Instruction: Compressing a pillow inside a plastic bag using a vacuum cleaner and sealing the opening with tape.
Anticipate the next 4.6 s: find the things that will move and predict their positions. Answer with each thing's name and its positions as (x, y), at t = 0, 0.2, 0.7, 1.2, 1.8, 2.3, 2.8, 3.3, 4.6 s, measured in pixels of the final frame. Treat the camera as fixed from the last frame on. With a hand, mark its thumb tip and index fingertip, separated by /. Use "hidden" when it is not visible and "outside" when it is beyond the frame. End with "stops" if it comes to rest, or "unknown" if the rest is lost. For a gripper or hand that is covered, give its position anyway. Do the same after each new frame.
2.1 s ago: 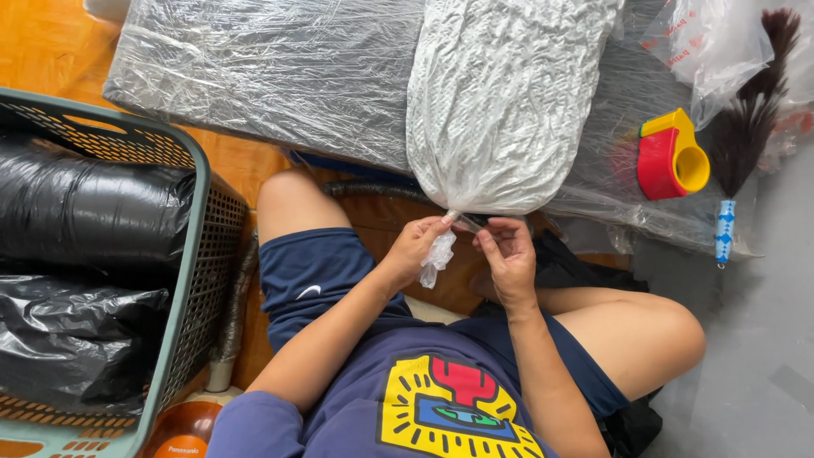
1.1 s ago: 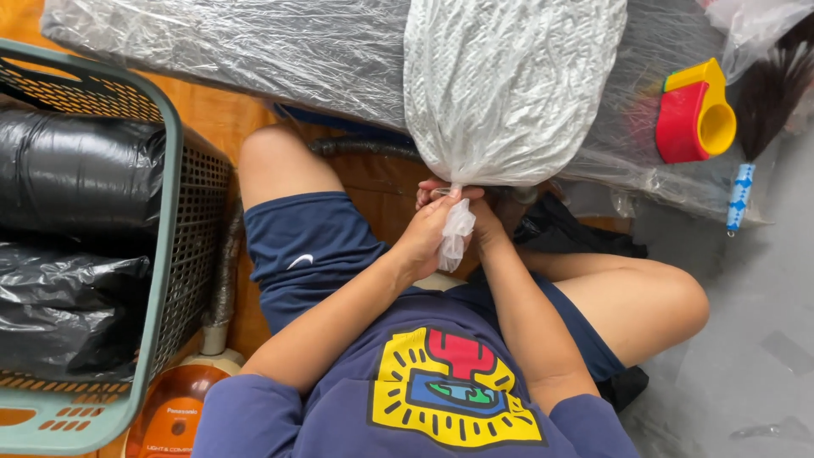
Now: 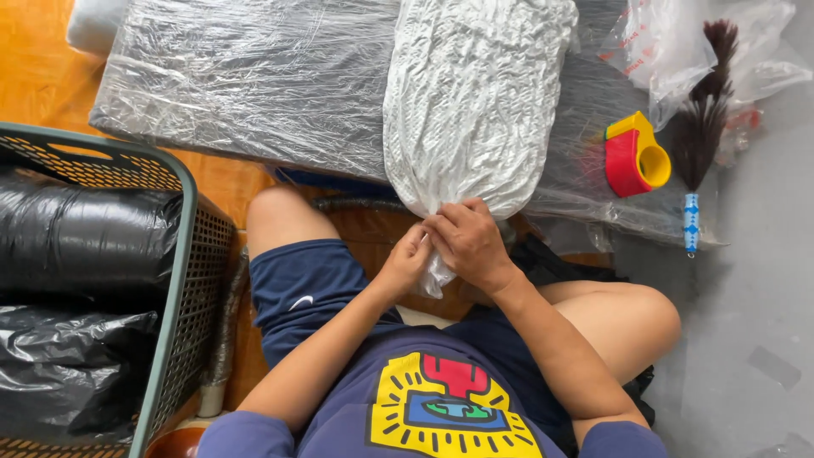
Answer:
white pillow in clear plastic bag: (478, 99) (479, 95) (480, 86) (489, 75) (503, 59) (499, 64) (492, 58) (489, 37) (493, 40)
left hand: (431, 233)/(439, 224) (429, 236)/(435, 221) (439, 234)/(441, 228) (450, 222)/(454, 214) (487, 175)/(502, 133) (461, 197)/(500, 136) (452, 159)/(478, 125) (463, 158)/(462, 100) (460, 140)/(486, 73)
right hand: (428, 229)/(428, 225) (433, 230)/(430, 223) (451, 225)/(455, 198) (467, 213)/(466, 194) (485, 188)/(502, 184) (491, 171)/(508, 165) (459, 184)/(471, 142) (470, 157)/(474, 96) (491, 151)/(509, 72)

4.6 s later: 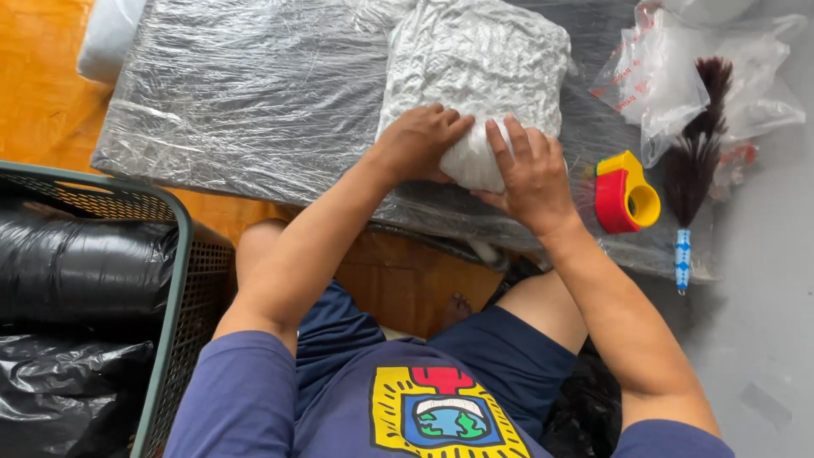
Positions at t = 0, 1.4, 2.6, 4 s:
white pillow in clear plastic bag: (476, 92) (474, 98) (472, 122) (469, 109)
left hand: (447, 184)/(471, 121) (476, 190)/(492, 111) (501, 118)/(473, 90) (524, 35)/(466, 48)
right hand: (477, 195)/(490, 127) (490, 159)/(488, 130) (503, 143)/(497, 98) (496, 37)/(489, 40)

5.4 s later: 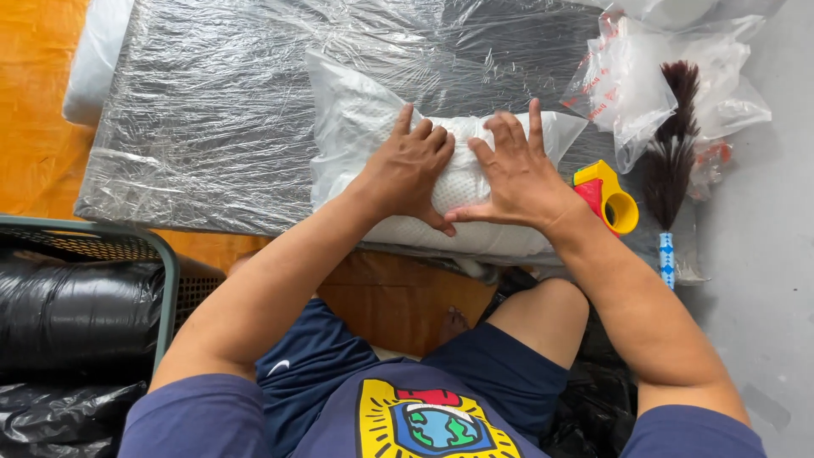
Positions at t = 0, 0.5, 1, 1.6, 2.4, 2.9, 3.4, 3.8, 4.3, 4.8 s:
white pillow in clear plastic bag: (452, 172) (459, 160) (458, 129) (444, 122) (468, 141) (445, 138) (441, 145) (445, 151) (427, 151) (422, 150)
red and yellow tape dispenser: (608, 201) (608, 201) (608, 201) (608, 201) (608, 201) (611, 202) (728, 171) (651, 96) (490, 113) (478, 107)
left hand: (450, 239)/(448, 140) (457, 219)/(453, 122) (459, 197)/(457, 122) (490, 205)/(484, 130) (492, 195)/(479, 143) (453, 172)/(476, 148) (450, 173)/(478, 158) (451, 179)/(478, 158) stops
right hand: (445, 221)/(470, 141) (462, 216)/(488, 97) (459, 188)/(485, 124) (446, 197)/(487, 136) (632, 331)/(643, 326) (583, 219)/(604, 222) (781, 164)/(753, 173) (730, 44)/(700, 64) (509, 55)/(509, 81) (496, 51)/(492, 74)

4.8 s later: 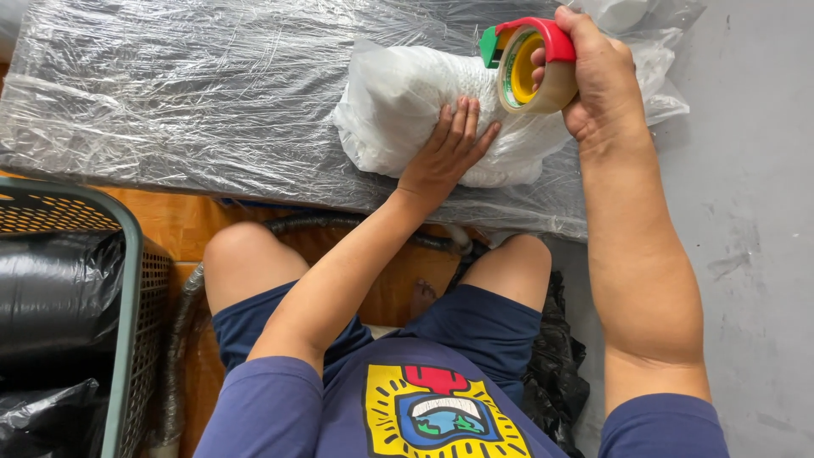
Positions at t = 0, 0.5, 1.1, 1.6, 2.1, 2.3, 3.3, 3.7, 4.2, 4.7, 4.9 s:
white pillow in clear plastic bag: (439, 112) (442, 113) (445, 104) (458, 88) (462, 106) (463, 120) (476, 138) (471, 143) stops
red and yellow tape dispenser: (530, 65) (512, 80) (507, 83) (509, 159) (515, 220) (507, 246) (475, 256) (477, 252) (477, 256) (473, 257) (470, 257)
left hand: (466, 144)/(498, 123) (464, 138)/(489, 116) (462, 120)/(474, 94) (453, 104)/(466, 79) (455, 153)/(465, 76) (466, 173)/(476, 91) (480, 213)/(489, 109) (475, 207)/(490, 118) (469, 214)/(491, 128) stops
right hand: (559, 11)/(547, 34) (530, 28)/(516, 56) (517, 47)/(499, 68) (526, 158)/(512, 170) (523, 237)/(511, 226) (517, 261)/(505, 252) (478, 273)/(470, 270) (477, 258)/(468, 263) (478, 248)/(460, 249) (473, 248)/(455, 248) (468, 251)/(452, 251)

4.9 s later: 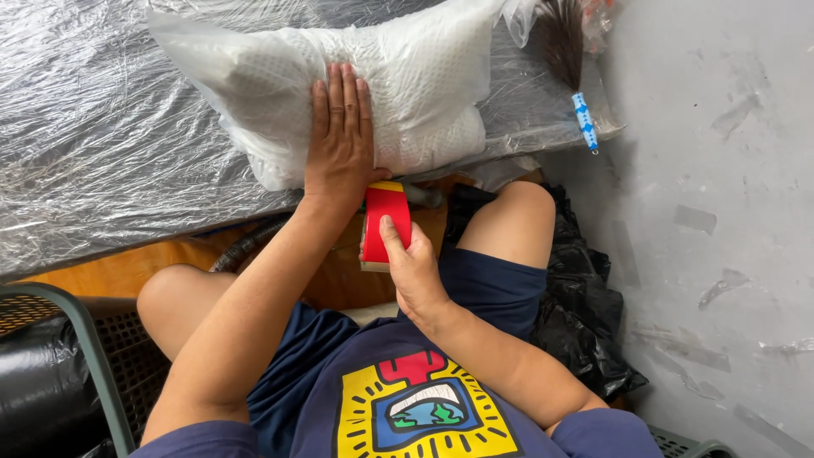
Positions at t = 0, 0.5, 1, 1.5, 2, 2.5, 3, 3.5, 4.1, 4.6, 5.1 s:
white pillow in clear plastic bag: (354, 99) (354, 109) (354, 112) (358, 118) (355, 110) (361, 109) (365, 107) (365, 101) (370, 88) (362, 88) (357, 92)
red and yellow tape dispenser: (387, 226) (387, 236) (388, 242) (391, 247) (452, 252) (521, 79) (444, 91) stops
left hand: (392, 176)/(362, 80) (393, 182)/(363, 97) (394, 183)/(367, 100) (398, 157)/(368, 110) (394, 179)/(366, 97) (382, 183)/(364, 99) (383, 180)/(366, 96) (389, 178)/(360, 81) (389, 163)/(364, 74) (348, 159)/(299, 160) (314, 121)/(275, 151)
right hand: (387, 219)/(378, 222) (387, 220)/(380, 221) (390, 221)/(380, 224) (394, 223)/(385, 223) (466, 239)/(459, 233) (512, 101)/(534, 89) outside (336, 48)/(342, 35) (336, 35)/(342, 19) (342, 26)/(371, 26) (345, 68)/(372, 46)

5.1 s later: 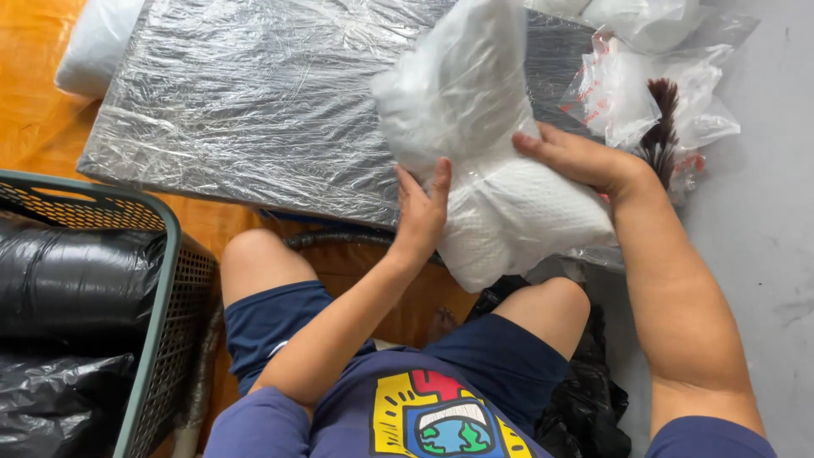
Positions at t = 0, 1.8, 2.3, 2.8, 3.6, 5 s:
white pillow in clear plastic bag: (490, 153) (440, 177) (456, 181) (472, 184) (442, 160) (442, 160)
black plastic bag: hidden hidden (565, 420) (565, 380) (725, 330) (367, 43)
left hand: (449, 160)/(392, 170) (422, 163)/(393, 150) unknown
right hand: (497, 134)/(509, 124) (640, 344)/(635, 340) (590, 416)/(595, 410) (538, 349)/(547, 355) (763, 361)/(772, 358) (480, 15)/outside

